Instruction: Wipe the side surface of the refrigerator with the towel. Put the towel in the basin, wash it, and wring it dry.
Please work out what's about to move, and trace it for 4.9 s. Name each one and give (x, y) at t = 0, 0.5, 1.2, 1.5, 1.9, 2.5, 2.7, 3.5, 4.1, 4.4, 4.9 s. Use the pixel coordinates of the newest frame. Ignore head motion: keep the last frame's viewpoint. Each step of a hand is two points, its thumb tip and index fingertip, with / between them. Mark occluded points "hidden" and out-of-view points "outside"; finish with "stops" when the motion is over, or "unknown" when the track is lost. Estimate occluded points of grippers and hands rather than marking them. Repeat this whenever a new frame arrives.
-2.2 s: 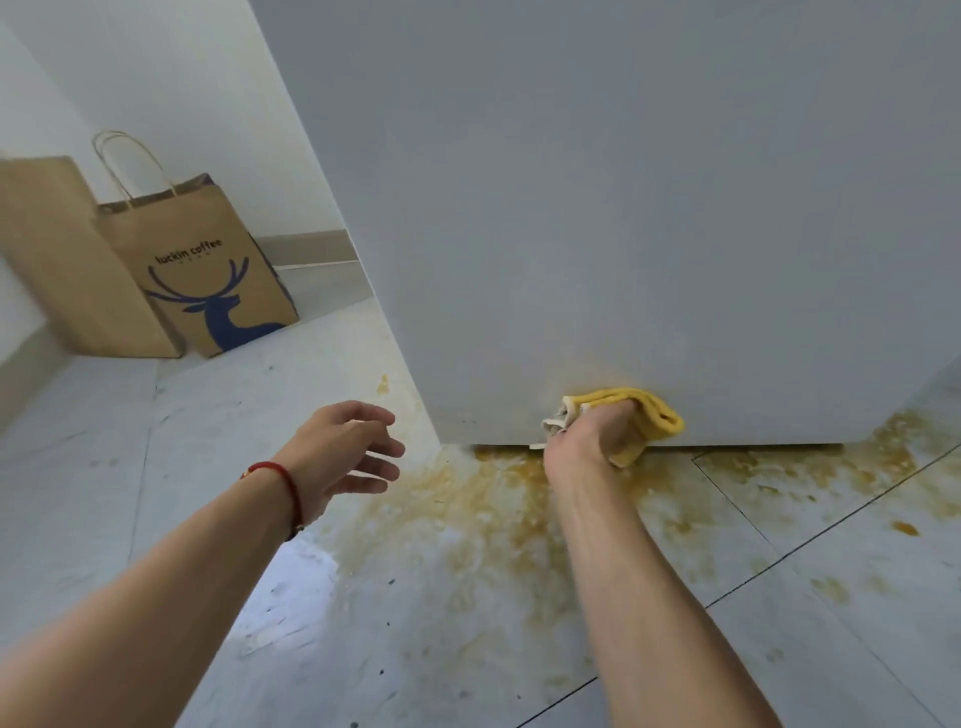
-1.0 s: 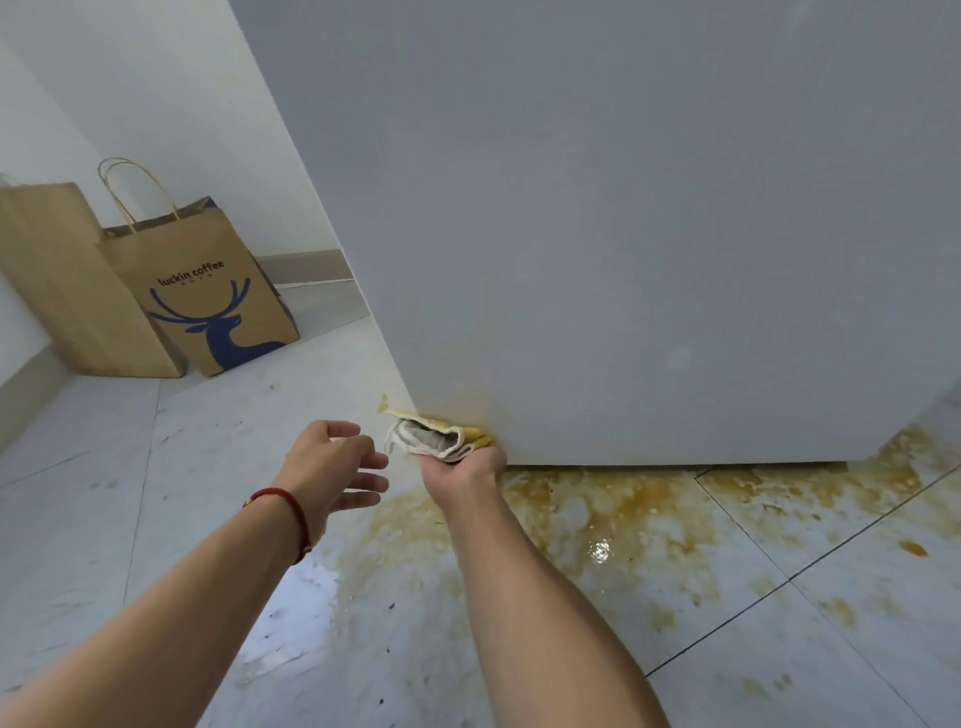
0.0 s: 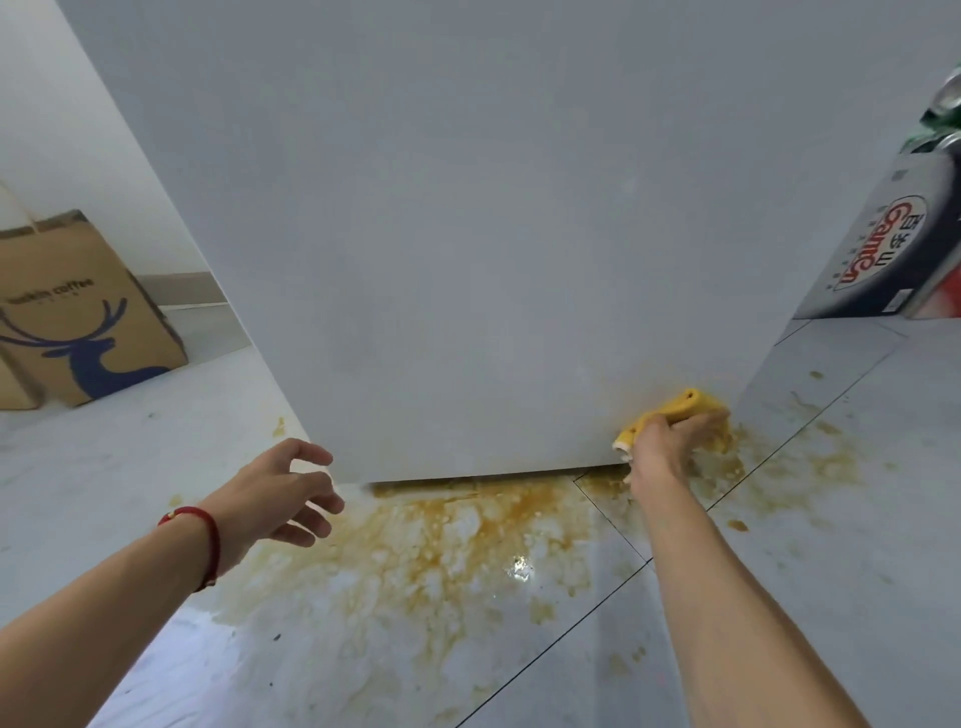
yellow towel with white trim: (674, 417) (567, 399) (204, 502) (131, 510) outside hidden hidden hidden hidden hidden hidden
left hand: (324, 491)/(331, 468) (276, 488)/(283, 468) (138, 479)/(140, 485) (47, 523)/(64, 542) outside unknown
right hand: (661, 428)/(720, 402) (532, 424)/(606, 401) (229, 496)/(218, 455) (175, 493)/(126, 499) outside unknown

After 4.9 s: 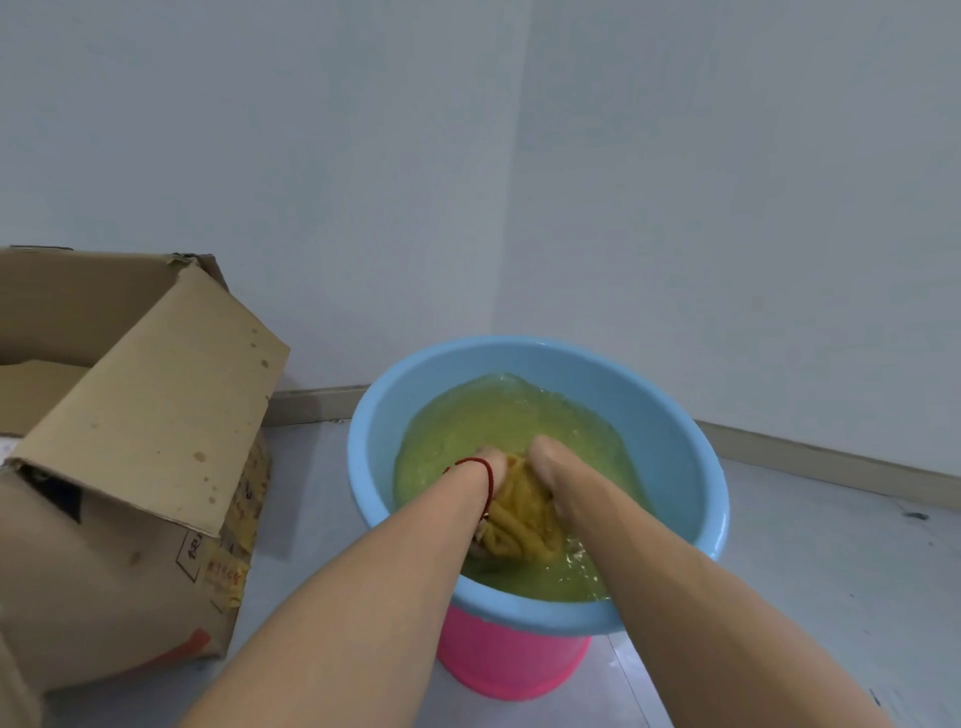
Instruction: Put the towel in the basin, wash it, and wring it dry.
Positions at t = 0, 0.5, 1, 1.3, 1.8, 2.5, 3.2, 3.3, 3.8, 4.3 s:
yellow towel with white trim: (520, 513) (528, 495) (539, 495) (519, 499) (519, 498) (528, 484) (497, 410) (505, 410) (520, 414) (518, 459)
left hand: (486, 444)/(503, 479) (497, 455)/(469, 469) (516, 472)/(523, 491) (487, 466)/(476, 480) (509, 459)/(509, 491) (508, 423)/(500, 447) (489, 371)/(500, 368) (458, 398)/(466, 387) (553, 454)/(549, 433) (488, 454)/(503, 439)
right hand: (543, 455)/(521, 483) (575, 444)/(588, 435) (526, 432)/(538, 463) (566, 450)/(578, 447) (506, 427)/(527, 453) (525, 414)/(536, 449) (496, 427)/(498, 378) (518, 422)/(509, 379) (543, 391)/(506, 365) (502, 511)/(517, 491)

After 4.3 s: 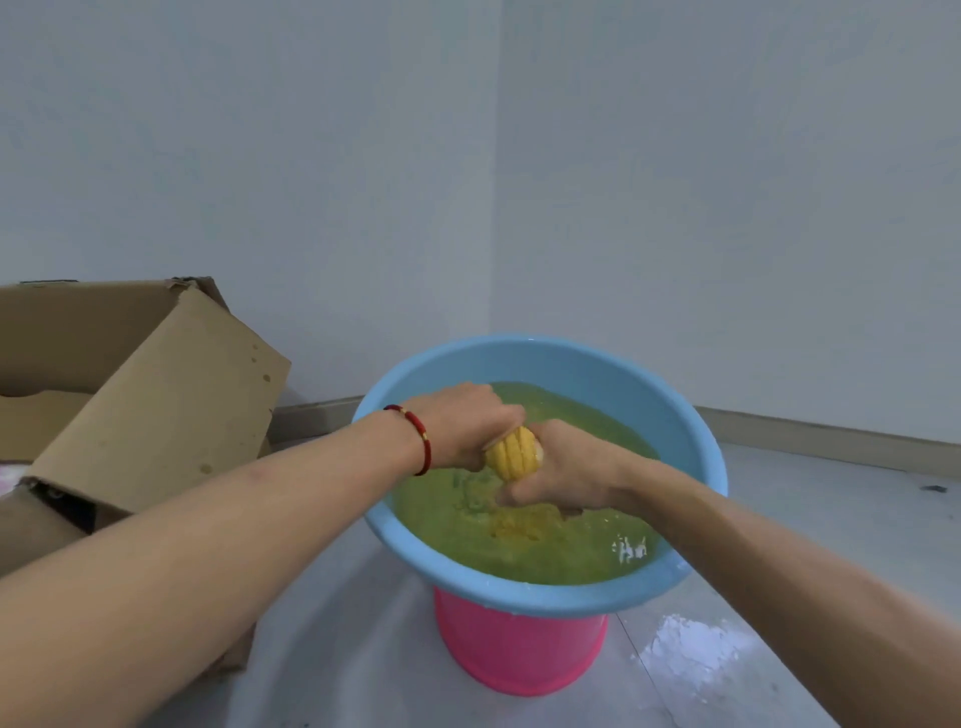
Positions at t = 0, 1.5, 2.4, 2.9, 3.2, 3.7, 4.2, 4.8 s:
yellow towel with white trim: (515, 452) (528, 436) (513, 452) (545, 451) (516, 438) (522, 444) (569, 381) outside
left hand: (486, 449)/(501, 433) (496, 458)/(495, 449) (506, 492)/(494, 467) (536, 408)/(542, 399) (489, 388)/(485, 406) (502, 461)/(484, 456) (578, 395)/(561, 384) unknown
right hand: (502, 502)/(515, 483) (513, 470)/(532, 443) (519, 453)/(519, 423) (534, 412)/(475, 458) (486, 485)/(525, 481) (533, 437)/(551, 429) (567, 435)/(584, 382) unknown

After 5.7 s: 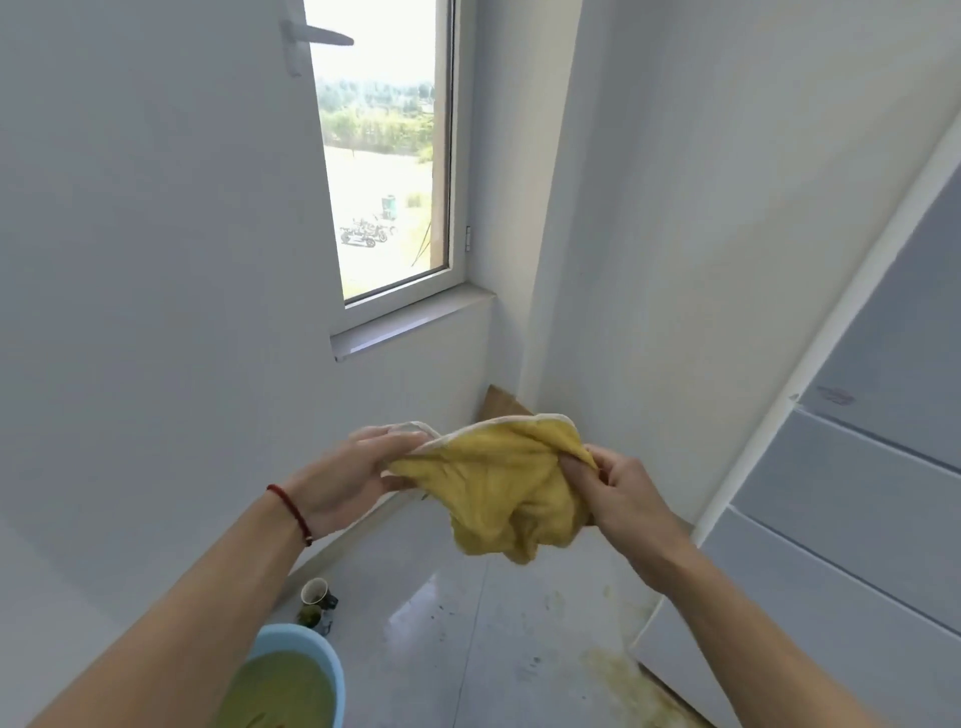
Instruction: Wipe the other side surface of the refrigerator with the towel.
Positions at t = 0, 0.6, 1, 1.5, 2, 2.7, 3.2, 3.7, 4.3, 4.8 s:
yellow towel with white trim: (500, 483) outside outside outside outside outside outside outside outside outside
left hand: (431, 437)/(444, 459) (760, 725)/(690, 671) outside/(827, 702) (944, 708)/outside outside outside outside outside unknown
right hand: (560, 451)/(546, 471) outside outside outside outside outside outside outside unknown

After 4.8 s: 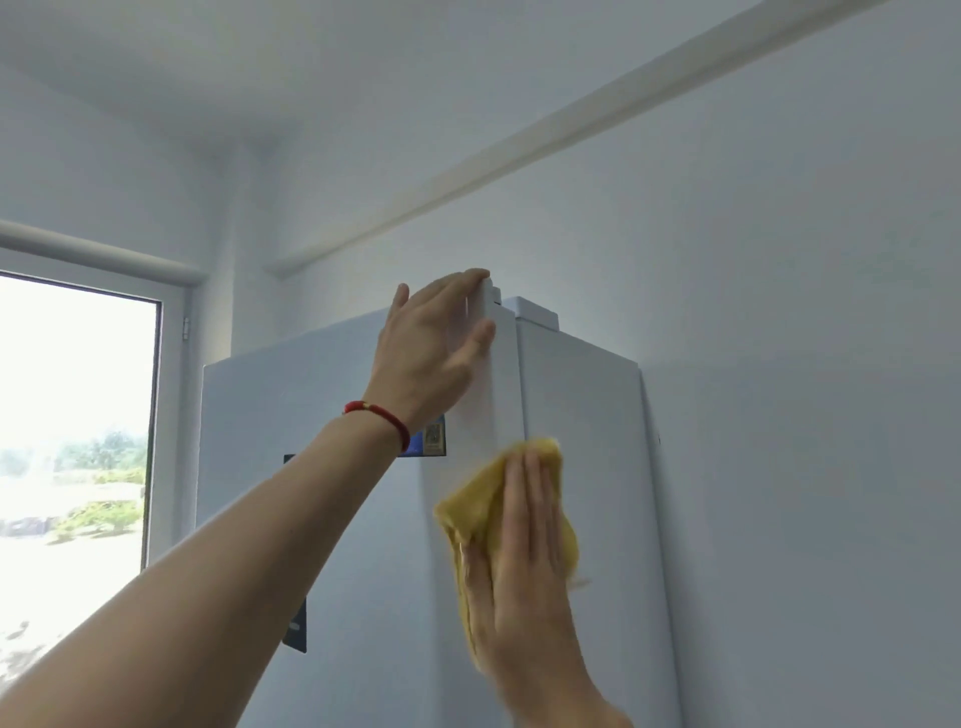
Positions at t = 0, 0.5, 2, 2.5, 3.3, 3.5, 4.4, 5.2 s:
yellow towel with white trim: (503, 525) (518, 679) outside outside outside outside outside outside
left hand: (485, 320)/(483, 273) (451, 544)/(462, 471) outside outside outside outside outside outside
right hand: (465, 535)/(509, 458) (490, 707)/(532, 617) outside outside outside outside outside outside

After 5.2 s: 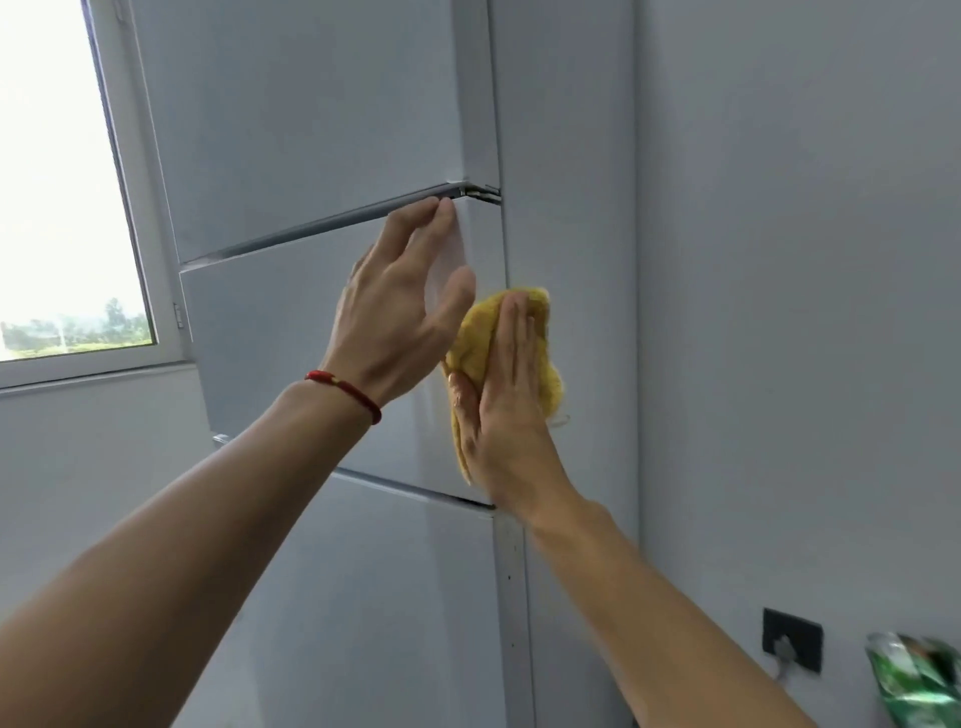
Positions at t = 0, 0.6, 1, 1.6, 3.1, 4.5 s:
yellow towel with white trim: (499, 357) (518, 601) (520, 640) (532, 671) outside outside
left hand: (465, 261)/(443, 201) (475, 522)/(467, 480) (488, 569)/(459, 490) (504, 594)/(453, 530) outside outside
right hand: (462, 373)/(521, 311) (469, 622)/(530, 551) (482, 662)/(545, 609) (484, 686)/(535, 637) outside outside

